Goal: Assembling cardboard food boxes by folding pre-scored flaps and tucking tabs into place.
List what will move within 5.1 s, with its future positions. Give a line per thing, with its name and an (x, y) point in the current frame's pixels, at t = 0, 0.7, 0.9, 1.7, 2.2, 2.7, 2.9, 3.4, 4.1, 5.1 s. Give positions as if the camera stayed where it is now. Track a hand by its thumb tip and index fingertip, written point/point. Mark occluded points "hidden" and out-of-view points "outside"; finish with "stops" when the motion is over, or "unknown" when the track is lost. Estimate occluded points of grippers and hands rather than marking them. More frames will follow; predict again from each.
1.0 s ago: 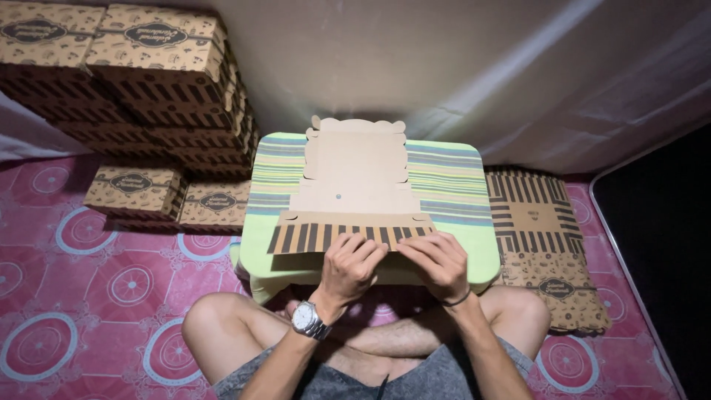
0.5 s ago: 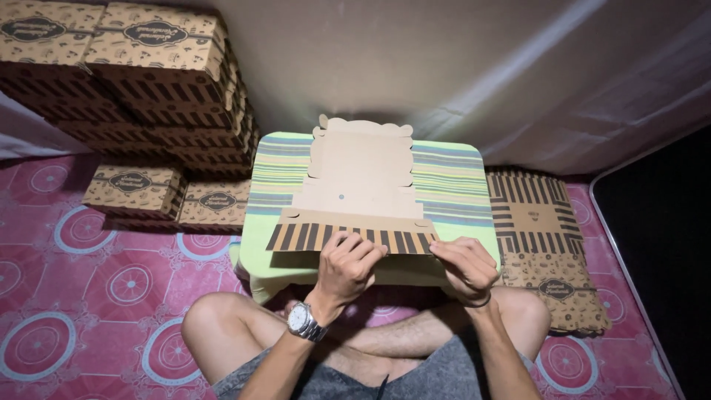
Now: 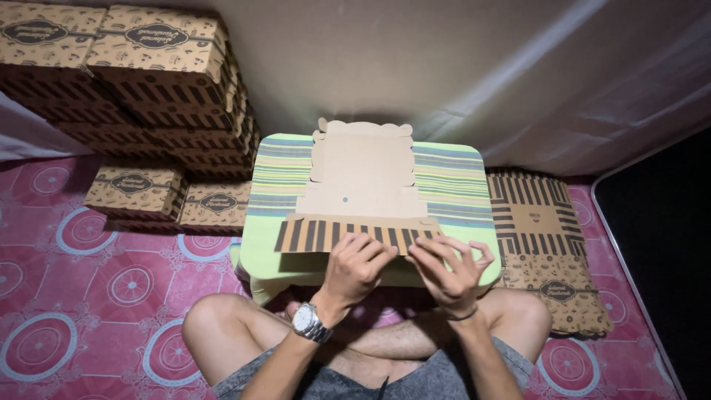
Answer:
brown cardboard box blank with black stripes: (361, 199) (374, 202) (379, 202) (382, 203) (382, 204) (382, 202) (383, 202) (378, 207) stops
left hand: (382, 247)/(391, 254) (347, 245)/(355, 249) (338, 245)/(344, 245) (315, 249)/(325, 250) (305, 249)/(312, 253) (350, 246)/(356, 250) (354, 250)/(356, 255) (376, 254)/(382, 258) (354, 258)/(361, 261) (324, 264)/(334, 257)
right hand: (416, 248)/(412, 246) (430, 256)/(415, 254) (434, 257)/(421, 254) (443, 255)/(425, 256) (444, 259)/(426, 258) (438, 251)/(424, 253) (423, 250)/(416, 251) (409, 255)/(398, 257) (424, 261)/(412, 261) (432, 274)/(423, 268)

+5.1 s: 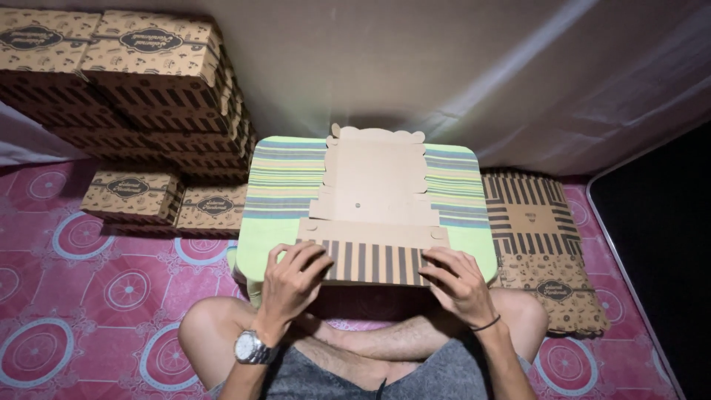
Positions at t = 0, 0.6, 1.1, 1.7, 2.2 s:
left hand: (321, 266)/(331, 259) (316, 273)/(287, 220) (324, 199)/(313, 175) (334, 234)/(317, 214) (334, 220)/(320, 208)
right hand: (429, 275)/(420, 269) (445, 283)/(475, 240) (436, 189)/(455, 164) (442, 224)/(456, 194) (431, 220)/(437, 209)

